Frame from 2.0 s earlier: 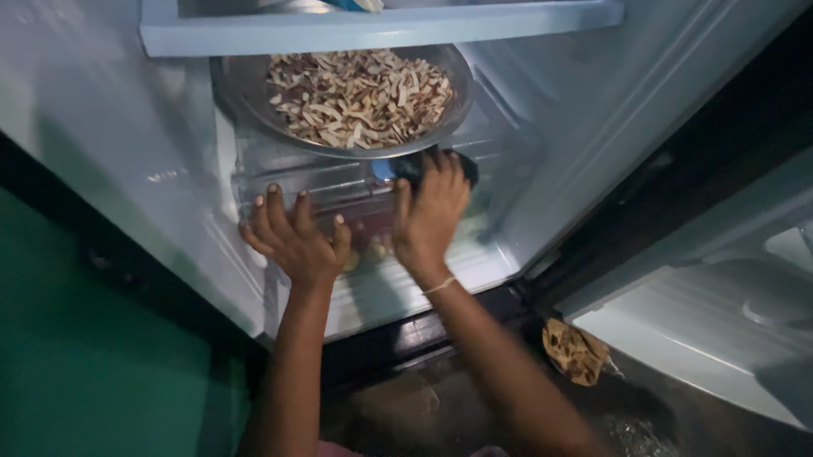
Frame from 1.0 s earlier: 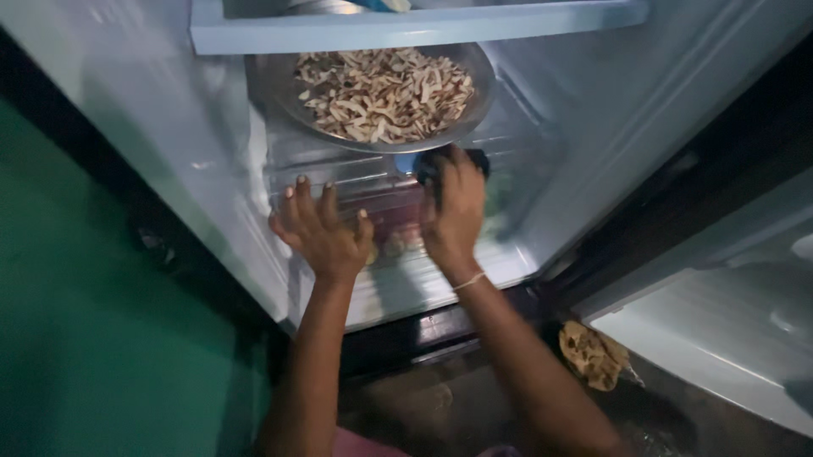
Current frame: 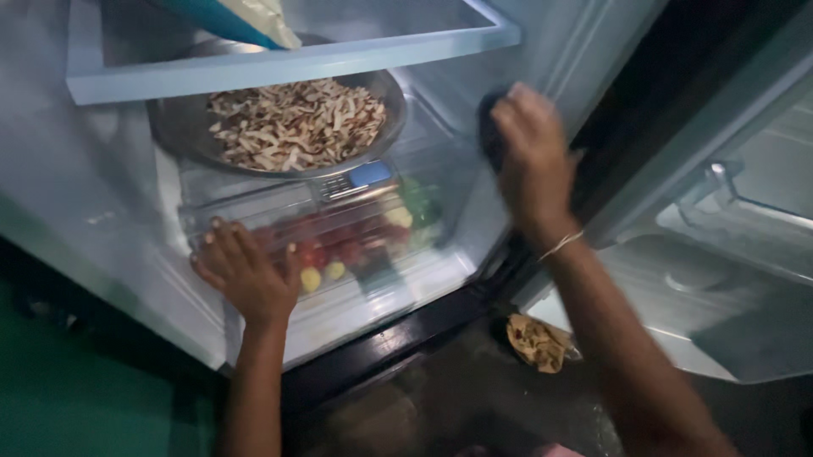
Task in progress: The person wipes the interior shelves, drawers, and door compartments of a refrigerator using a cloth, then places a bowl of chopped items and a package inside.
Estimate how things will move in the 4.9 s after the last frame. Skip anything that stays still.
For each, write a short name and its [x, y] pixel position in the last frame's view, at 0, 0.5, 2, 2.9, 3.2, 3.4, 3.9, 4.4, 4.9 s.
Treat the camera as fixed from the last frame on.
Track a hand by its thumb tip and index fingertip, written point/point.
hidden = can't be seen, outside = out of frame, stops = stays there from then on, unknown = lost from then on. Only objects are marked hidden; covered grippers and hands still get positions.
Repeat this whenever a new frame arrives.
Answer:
dark wiping cloth: [495, 124] [527, 103] [464, 259] [319, 12] [391, 13] outside [436, 3] [440, 14] [301, 67]
left hand: [293, 246]/[236, 223] [332, 260]/[284, 233] [290, 120]/[216, 63] [283, 123]/[202, 58] [280, 124]/[210, 59] [282, 113]/[205, 62] [274, 109]/[211, 64] [285, 128]/[209, 62] [284, 141]/[210, 61]
right hand: [514, 129]/[498, 108] [524, 134]/[522, 87] [460, 275]/[460, 255] [281, 55]/[288, 23] [404, 15]/[402, 4] outside [276, 7]/outside [452, 30]/[455, 10] [306, 95]/[309, 38]

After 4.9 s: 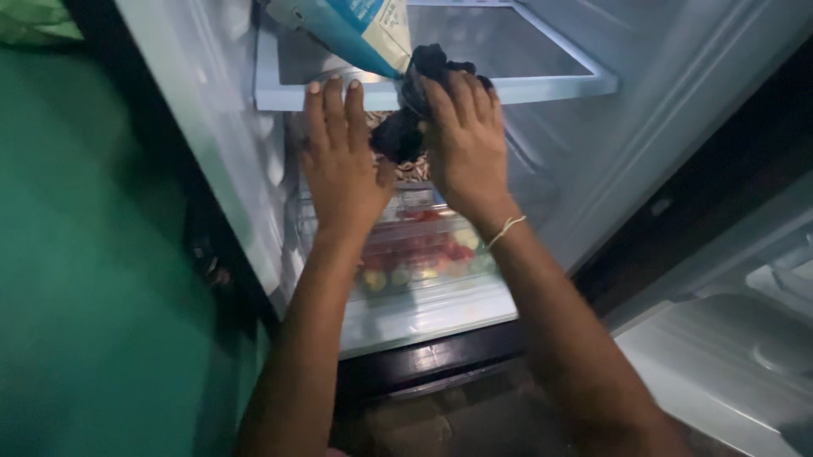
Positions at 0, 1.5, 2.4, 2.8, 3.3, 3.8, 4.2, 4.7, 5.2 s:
dark wiping cloth: [422, 99] [547, 148] [435, 148] [570, 33] [421, 23] [525, 23] [470, 66] [372, 88] [248, 48]
left hand: [388, 159]/[351, 87] [388, 133]/[350, 90] [389, 128]/[356, 105] [387, 139]/[343, 95] [386, 140]/[346, 95] [376, 146]/[349, 95] [378, 157]/[340, 94] [361, 169]/[312, 125] [362, 166]/[325, 130]
right hand: [421, 122]/[435, 76] [591, 128]/[581, 113] [456, 132]/[446, 114] [579, 41]/[587, 38] [433, 64]/[428, 44] [523, 40]/[533, 27] [476, 94]/[475, 71] [376, 149]/[359, 94] [247, 64]/[246, 38]

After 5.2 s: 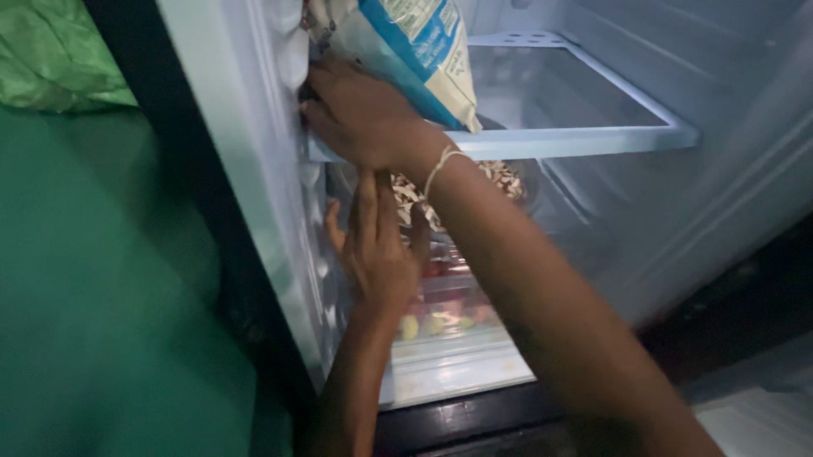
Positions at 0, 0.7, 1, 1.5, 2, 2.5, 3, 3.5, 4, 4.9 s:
dark wiping cloth: [309, 94] [519, 197] [589, 239] [458, 260] [584, 244] [440, 267] [573, 228] [567, 175] [558, 205] [454, 268]
left hand: [416, 214]/[381, 177] [413, 270]/[379, 224] [404, 261]/[382, 240] [399, 258]/[382, 245] [395, 259]/[382, 246] [398, 258]/[381, 246] [392, 259]/[380, 245] [400, 258]/[385, 245] stops
right hand: [307, 110]/[307, 83] [535, 232]/[527, 199] [593, 253]/[613, 214] [438, 288]/[452, 252] [575, 268]/[588, 238] [437, 313]/[439, 275] [571, 242]/[578, 221] [567, 185]/[573, 163] [541, 212]/[543, 203] [453, 300]/[459, 269]

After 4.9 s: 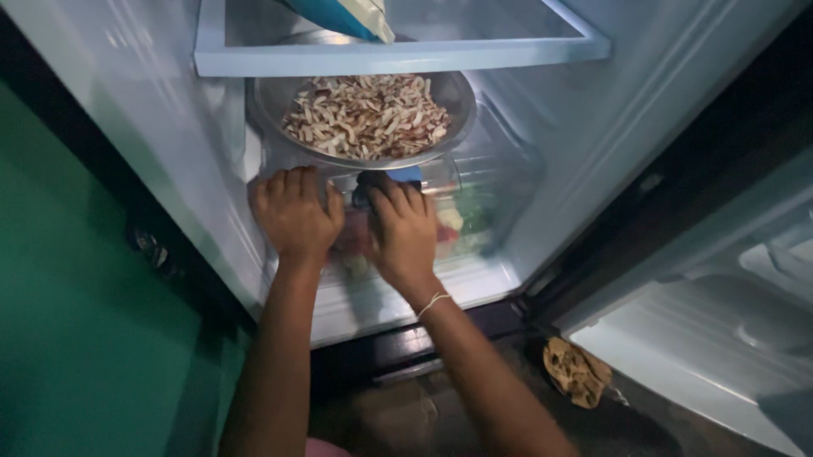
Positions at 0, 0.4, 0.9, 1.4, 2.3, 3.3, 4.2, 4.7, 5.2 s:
dark wiping cloth: [377, 188] [494, 174] [406, 181] [522, 161] [492, 159] [416, 225] [497, 255] [478, 225] [410, 245]
left hand: [331, 183]/[313, 172] [329, 183]/[314, 172] [330, 181]/[315, 174] [330, 185]/[315, 176] [328, 184]/[314, 176] [326, 185]/[311, 175] [321, 282]/[284, 266] [297, 276]/[285, 255] [309, 272]/[290, 255]
right hand: [379, 220]/[381, 188] [498, 181]/[507, 158] [394, 213]/[393, 180] [526, 167]/[529, 149] [489, 184]/[489, 152] [411, 265]/[415, 221] [505, 264]/[523, 235] [454, 235]/[485, 224] [399, 270]/[408, 242]

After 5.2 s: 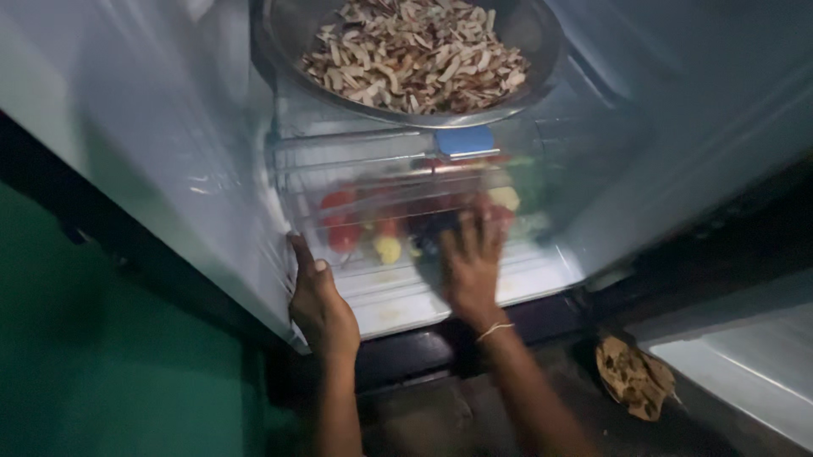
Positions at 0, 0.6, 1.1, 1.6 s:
dark wiping cloth: [445, 228] [439, 233] [466, 235] [504, 245]
left hand: [321, 262]/[297, 235] [297, 274]/[299, 236] [297, 272]/[296, 236] [307, 274]/[295, 237]
right hand: [428, 257]/[442, 225] [386, 260]/[418, 226] [438, 268]/[465, 232] [492, 268]/[511, 249]

